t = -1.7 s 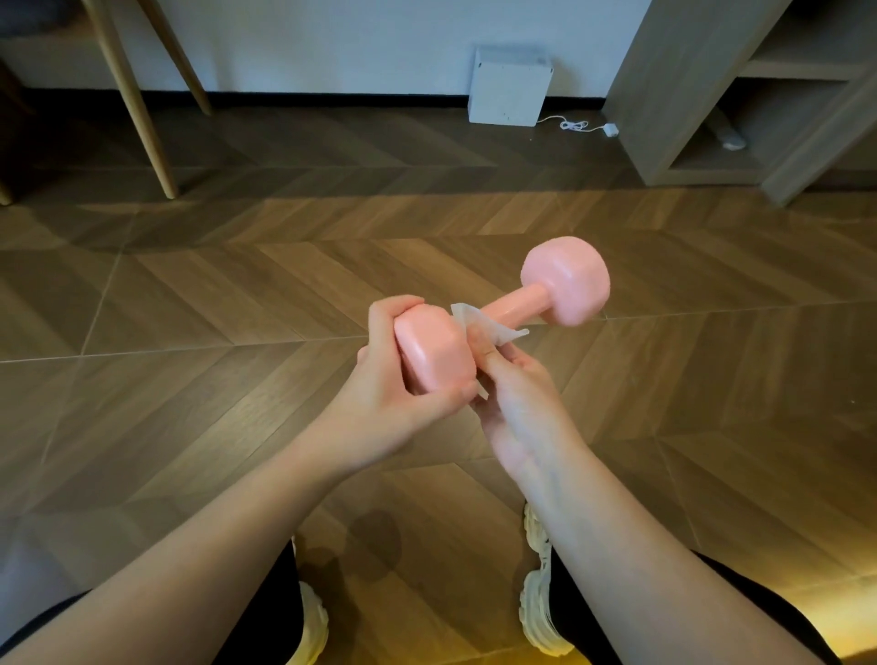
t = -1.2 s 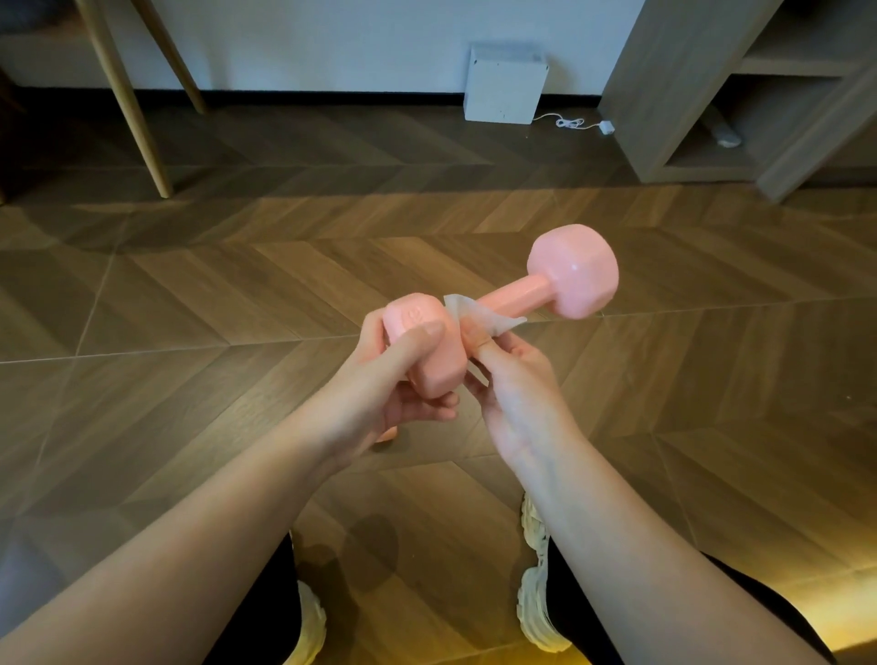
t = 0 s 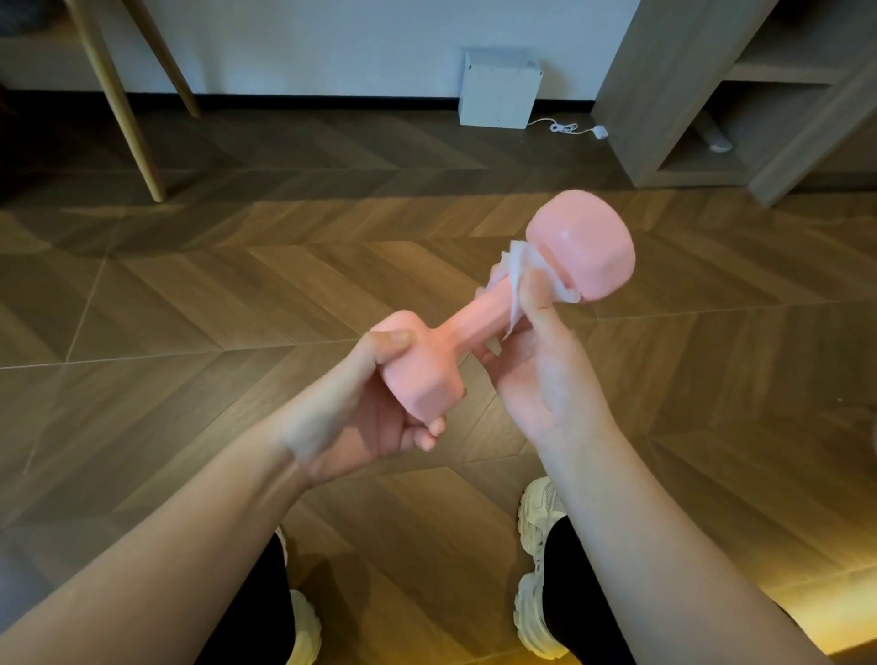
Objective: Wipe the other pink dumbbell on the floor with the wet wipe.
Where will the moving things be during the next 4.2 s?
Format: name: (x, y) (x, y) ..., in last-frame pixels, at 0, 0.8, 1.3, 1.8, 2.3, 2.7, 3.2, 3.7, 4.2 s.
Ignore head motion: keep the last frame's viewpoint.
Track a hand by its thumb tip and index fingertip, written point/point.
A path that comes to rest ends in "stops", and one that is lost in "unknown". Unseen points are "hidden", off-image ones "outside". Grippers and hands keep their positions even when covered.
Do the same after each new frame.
pink dumbbell: (493, 311) (515, 269) (494, 310) (490, 306) (484, 316) (493, 332) (485, 306) (493, 301) (501, 336)
white wet wipe: (532, 274) (471, 294) (531, 276) (462, 320) (456, 330) (519, 302) (461, 330) (481, 303) (521, 314)
left hand: (425, 341)/(473, 351) (412, 306)/(483, 341) (423, 340)/(473, 348) (420, 349)/(452, 352) (426, 360)/(424, 352) (449, 391)/(420, 348) (423, 352)/(411, 329) (435, 344)/(429, 345) (449, 415)/(440, 325)
right hand: (527, 274)/(504, 257) (455, 307)/(457, 297) (531, 277)/(514, 268) (450, 322)/(429, 323) (440, 331)/(438, 333) (527, 288)/(507, 299) (436, 330)/(433, 334) (469, 304)/(456, 301) (529, 295)/(508, 305)

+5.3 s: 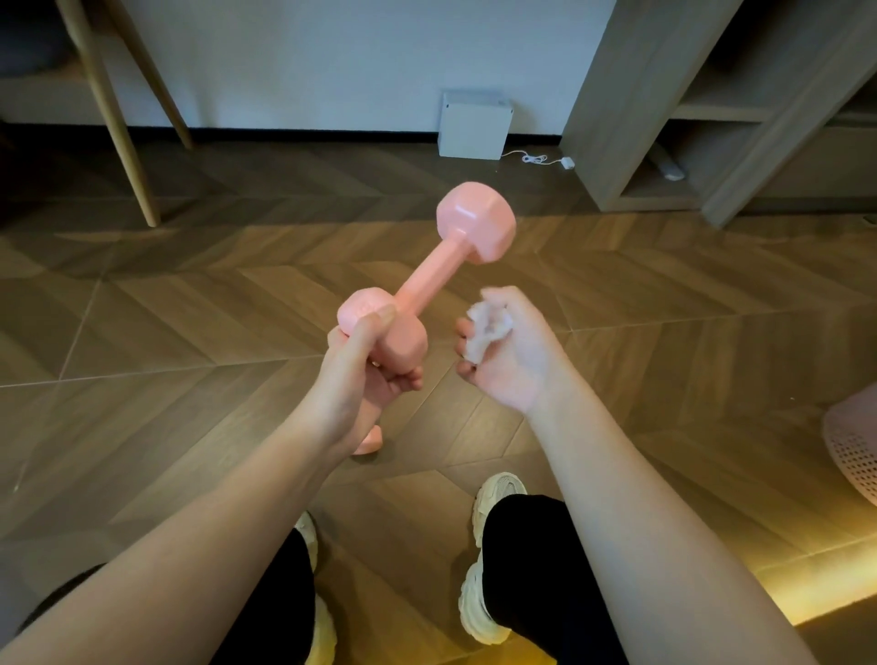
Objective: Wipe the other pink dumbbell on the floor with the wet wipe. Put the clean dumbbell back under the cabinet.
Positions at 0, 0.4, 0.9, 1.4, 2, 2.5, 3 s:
pink dumbbell: (430, 277) (446, 295) (438, 368) (420, 399) (421, 400) (438, 364) (566, 203)
pink dumbbell: (367, 439) (367, 439) (367, 439) (362, 399) (362, 400) (390, 350) (531, 148)
white wet wipe: (486, 329) (479, 336) (454, 379) (433, 403) (430, 404) (449, 367) (580, 204)
left hand: (390, 314)/(404, 313) (414, 328)/(424, 332) (374, 371)/(364, 385) (367, 397)/(359, 405) (367, 397)/(364, 404) (391, 353)/(393, 359) (513, 185)/(519, 181)
right hand: (460, 305)/(475, 317) (457, 294)/(449, 302) (437, 358)/(434, 369) (419, 387)/(416, 397) (420, 386)/(416, 395) (436, 351)/(430, 363) (562, 190)/(557, 200)

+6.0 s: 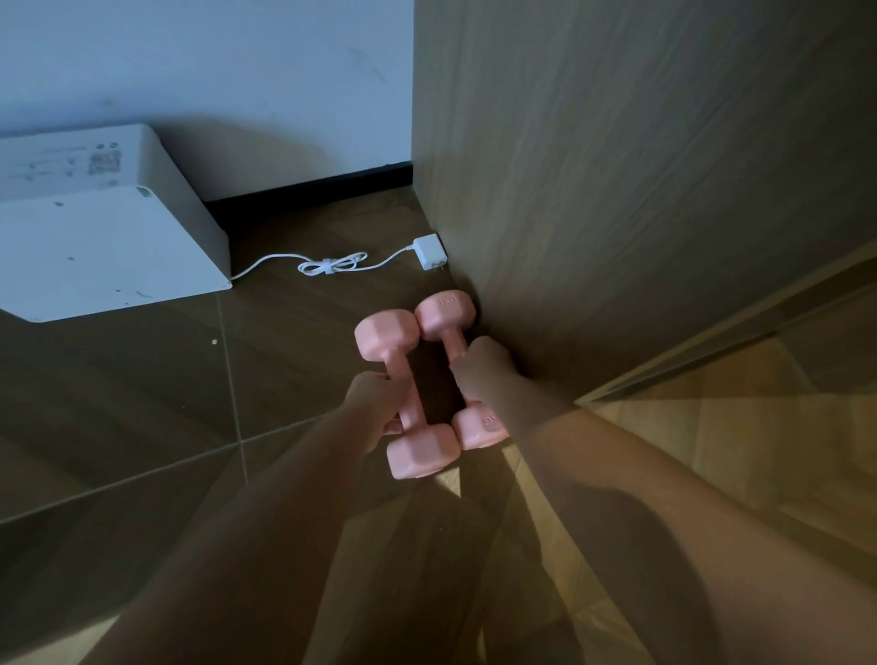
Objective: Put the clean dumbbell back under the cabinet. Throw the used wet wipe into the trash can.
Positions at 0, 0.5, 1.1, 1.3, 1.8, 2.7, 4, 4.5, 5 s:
white wet wipe: hidden hidden (490, 430) (491, 430) (492, 435) (624, 511) hidden hidden hidden
left hand: (401, 375)/(404, 389) (408, 374)/(407, 388) (450, 472)/(443, 414) (451, 465)/(444, 415) (450, 465)/(444, 417) (406, 609)/(387, 425) unknown
right hand: (454, 357)/(464, 361) (465, 366)/(472, 360) (495, 440)/(473, 410) (495, 438)/(475, 411) (483, 430)/(477, 407) (645, 547)/(573, 450) unknown

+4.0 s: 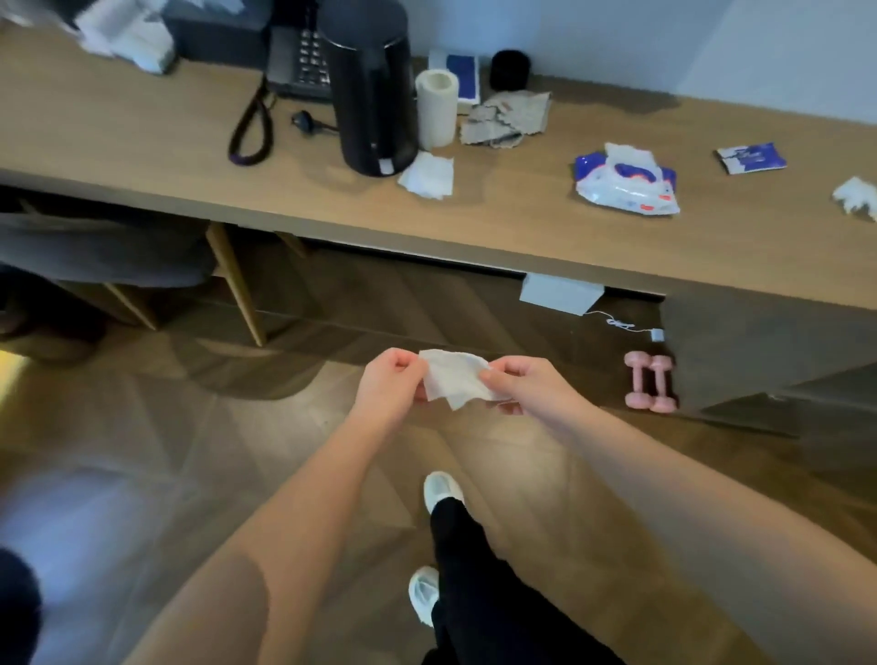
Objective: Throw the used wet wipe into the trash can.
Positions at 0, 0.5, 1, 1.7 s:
white wet wipe: (456, 377) (187, 284) outside outside
left hand: (419, 373)/(424, 373) (161, 284)/(167, 291) outside outside
right hand: (479, 373)/(475, 386) (206, 269)/(204, 279) outside outside

